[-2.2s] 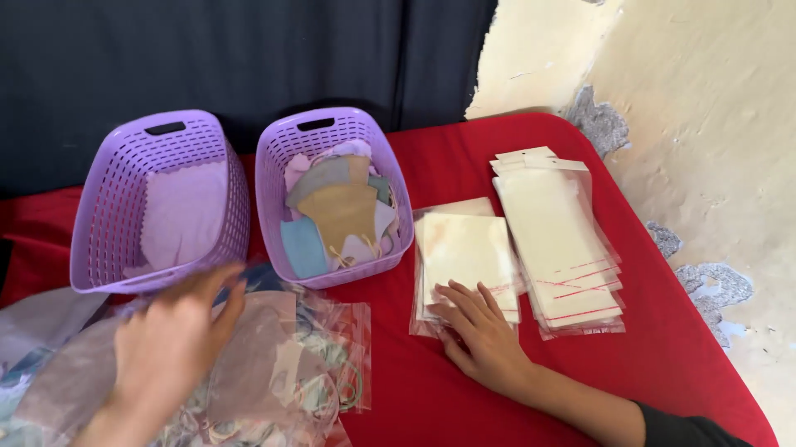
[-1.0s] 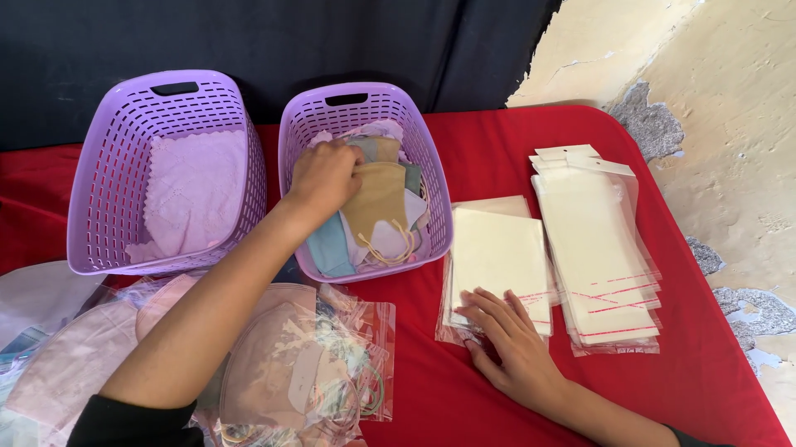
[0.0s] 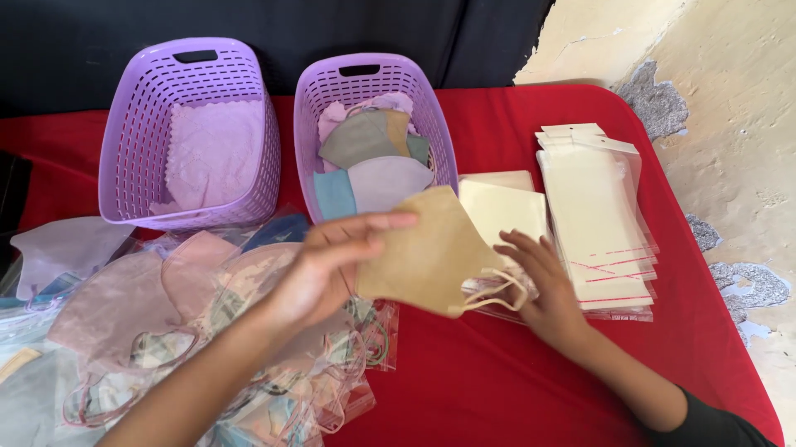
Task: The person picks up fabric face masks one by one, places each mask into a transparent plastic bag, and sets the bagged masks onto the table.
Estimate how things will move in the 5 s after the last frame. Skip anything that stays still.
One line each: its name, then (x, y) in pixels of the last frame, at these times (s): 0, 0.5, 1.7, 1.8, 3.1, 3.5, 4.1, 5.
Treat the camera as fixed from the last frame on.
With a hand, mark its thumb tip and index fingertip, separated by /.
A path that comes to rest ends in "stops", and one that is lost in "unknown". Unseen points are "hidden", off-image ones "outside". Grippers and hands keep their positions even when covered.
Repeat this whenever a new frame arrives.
tan fabric face mask: (429, 252) (442, 306) (437, 291) (438, 283) (429, 334) (455, 285) (537, 241) (467, 327)
transparent plastic bag: (507, 226) (497, 238) (429, 269) (434, 262) (442, 358) (448, 353) (442, 333) (439, 359)
left hand: (377, 240)/(408, 214) (420, 287)/(432, 273) (421, 291)/(425, 285) (410, 282)/(420, 279) (406, 282)/(448, 276) (440, 311)/(453, 299) (438, 312)/(449, 291) (445, 325)/(457, 307)
right hand: (506, 284)/(496, 248) (504, 270)/(491, 253) (474, 313)/(469, 303) (481, 295)/(482, 281) (472, 318)/(467, 313) (498, 282)/(483, 286) (573, 271)/(592, 251) (481, 314)/(468, 307)

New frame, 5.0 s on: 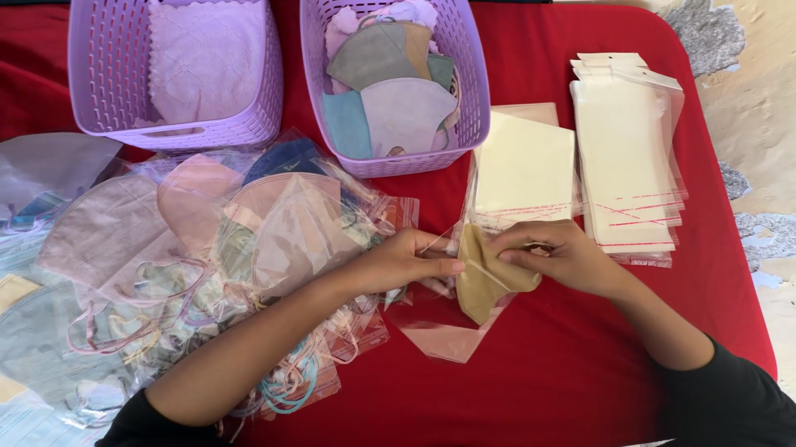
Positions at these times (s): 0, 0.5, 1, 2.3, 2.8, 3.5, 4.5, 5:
tan fabric face mask: (490, 271) (491, 257) (483, 254) (464, 243) (465, 233) (463, 231) (301, 247) (283, 249)
transparent plastic bag: (456, 302) (459, 292) (468, 264) (464, 239) (465, 231) (473, 230) (314, 259) (299, 257)
left hand: (465, 268)/(475, 251) (462, 264)/(476, 239) (387, 179)/(457, 184) (453, 233)/(447, 184) (447, 227)/(450, 194) (439, 220)/(446, 200) (278, 221)/(272, 192) (409, 101)/(405, 93)
right hand: (502, 258)/(488, 250) (500, 234)/(492, 209) (509, 226)/(510, 211) (503, 242)/(496, 224) (503, 232)/(507, 211) (496, 227)/(494, 206) (489, 231)/(497, 184) (485, 231)/(491, 188)

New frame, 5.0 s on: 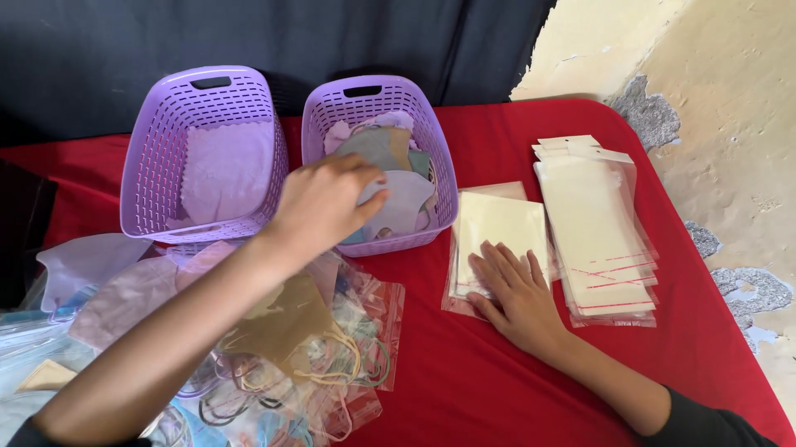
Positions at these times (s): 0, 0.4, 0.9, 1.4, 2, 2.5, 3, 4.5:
pale lavender fabric face mask: (402, 199) (394, 202) (411, 117) (467, 359) (472, 313) (446, 288) (460, 299) (549, 286)
transparent plastic bag: (500, 246) (500, 246) (500, 246) (500, 246) (472, 271) (434, 260) (453, 273) (405, 268)
left hand: (383, 193)/(380, 186) (399, 191)/(397, 166) (389, 99)/(401, 98) (450, 342)/(466, 345) (442, 319)/(469, 298) (417, 282)/(430, 277) (446, 317)/(453, 295) (394, 270)/(420, 266)
right hand: (469, 297)/(470, 257) (473, 297)/(471, 257) (492, 279)/(482, 249) (487, 271)/(481, 263) (473, 330)/(466, 329) (527, 295)/(542, 257) (496, 286)/(494, 275) (578, 310)/(594, 307)

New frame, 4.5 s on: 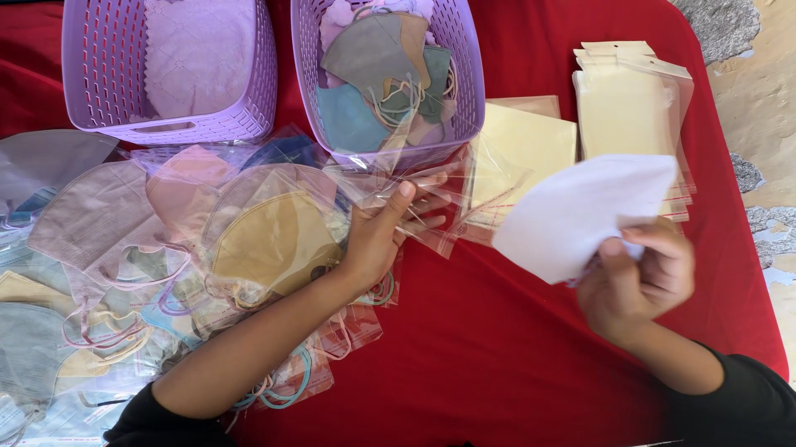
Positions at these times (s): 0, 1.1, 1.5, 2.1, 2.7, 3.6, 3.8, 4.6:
pale lavender fabric face mask: (582, 214) (489, 213) (484, 225) (493, 229) (494, 219) (480, 239) (494, 224) (486, 231)
transparent plastic bag: (417, 186) (418, 175) (454, 187) (474, 228) (462, 207) (476, 230) (483, 217) (499, 232)
left hand: (409, 185)/(437, 184) (464, 234)/(467, 195) (470, 294)/(479, 249) (452, 222)/(462, 197) (438, 210)/(455, 190) (455, 236)/(472, 205) (460, 233)/(479, 203) (466, 258)/(486, 236)
right hand: (614, 241)/(634, 238) (511, 221)/(516, 210) (508, 226)/(507, 224) (512, 217)/(510, 197) (525, 212)/(519, 197) (501, 229)/(503, 213) (520, 215)/(522, 201) (522, 216)/(523, 201)

